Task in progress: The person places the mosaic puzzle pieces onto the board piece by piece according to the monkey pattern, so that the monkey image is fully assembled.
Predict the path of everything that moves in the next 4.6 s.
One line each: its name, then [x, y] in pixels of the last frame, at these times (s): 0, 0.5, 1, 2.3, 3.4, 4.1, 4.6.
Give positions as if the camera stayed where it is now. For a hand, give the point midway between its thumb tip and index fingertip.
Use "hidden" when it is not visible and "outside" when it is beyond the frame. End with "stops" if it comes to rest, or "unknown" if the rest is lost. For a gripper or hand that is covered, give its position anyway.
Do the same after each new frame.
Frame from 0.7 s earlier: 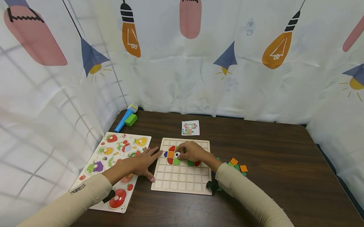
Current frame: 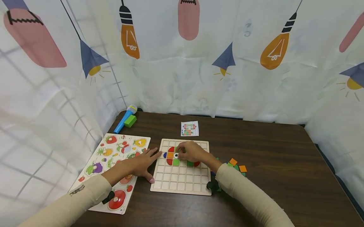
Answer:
orange square tile: [220, 168] [220, 168] [220, 168] [220, 168] [188, 167] [176, 169] [175, 169]
right hand: [171, 155] [185, 151] [208, 158] [213, 171] [181, 170] [170, 173] [170, 173]

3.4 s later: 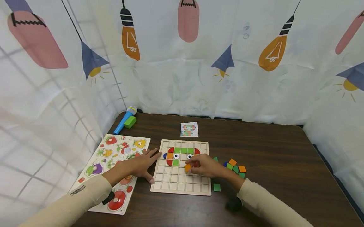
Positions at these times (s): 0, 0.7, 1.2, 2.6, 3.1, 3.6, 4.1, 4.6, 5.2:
orange square tile: [188, 168] [176, 169] stops
orange square tile: [213, 169] [213, 169] [213, 169] [213, 169] [213, 168] [214, 168] [213, 165] [208, 166] [194, 171]
right hand: [181, 170] [170, 173] [170, 173] [206, 170] [206, 170] [206, 171] [204, 168] [198, 170] [186, 173]

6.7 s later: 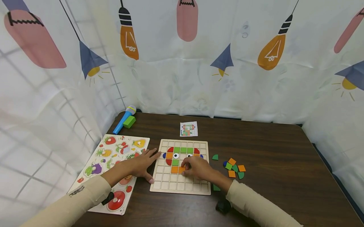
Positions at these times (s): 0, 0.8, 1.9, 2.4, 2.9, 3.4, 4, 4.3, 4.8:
orange square tile: [241, 168] hidden [242, 168] [242, 167] [242, 167] [243, 166] [222, 165] [205, 168] [187, 176]
right hand: [176, 173] [210, 167] [236, 170] [235, 169] [236, 170] [235, 168] [213, 169] [198, 171] [180, 180]

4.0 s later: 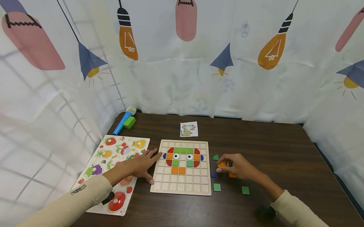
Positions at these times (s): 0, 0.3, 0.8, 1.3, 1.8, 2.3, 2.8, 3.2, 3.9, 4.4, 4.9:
orange square tile: [222, 165] [205, 168] [187, 176] [182, 178] stops
orange square tile: [233, 175] [233, 175] [233, 175] [233, 175] [233, 175] [233, 175] [233, 175] [233, 175] [232, 174] [228, 172] [205, 175]
right hand: [213, 170] [198, 171] [181, 180] [176, 182] [176, 182] [177, 180] [203, 172] [222, 175] [225, 178] [220, 176] [196, 180]

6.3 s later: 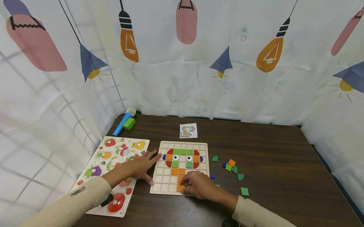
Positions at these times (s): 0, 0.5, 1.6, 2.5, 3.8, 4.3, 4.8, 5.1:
green square tile: [217, 185] [217, 185] [217, 185] [217, 189] [178, 179] [175, 179] stops
right hand: [175, 191] [174, 191] [210, 186] [209, 193] [172, 183] [168, 183] stops

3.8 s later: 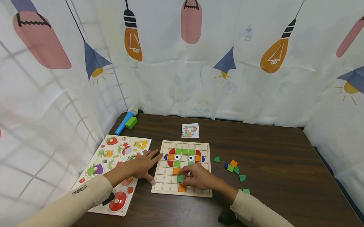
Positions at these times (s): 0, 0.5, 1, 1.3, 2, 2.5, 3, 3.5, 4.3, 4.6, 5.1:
green square tile: [246, 191] [246, 191] [246, 191] [246, 191] [246, 191] [246, 191] [247, 192] [248, 193] [231, 187] [215, 185] [189, 182]
right hand: [173, 182] [170, 183] [169, 183] [170, 183] [189, 177] [222, 184] [239, 195] [241, 196] [222, 191] [206, 190] [182, 185]

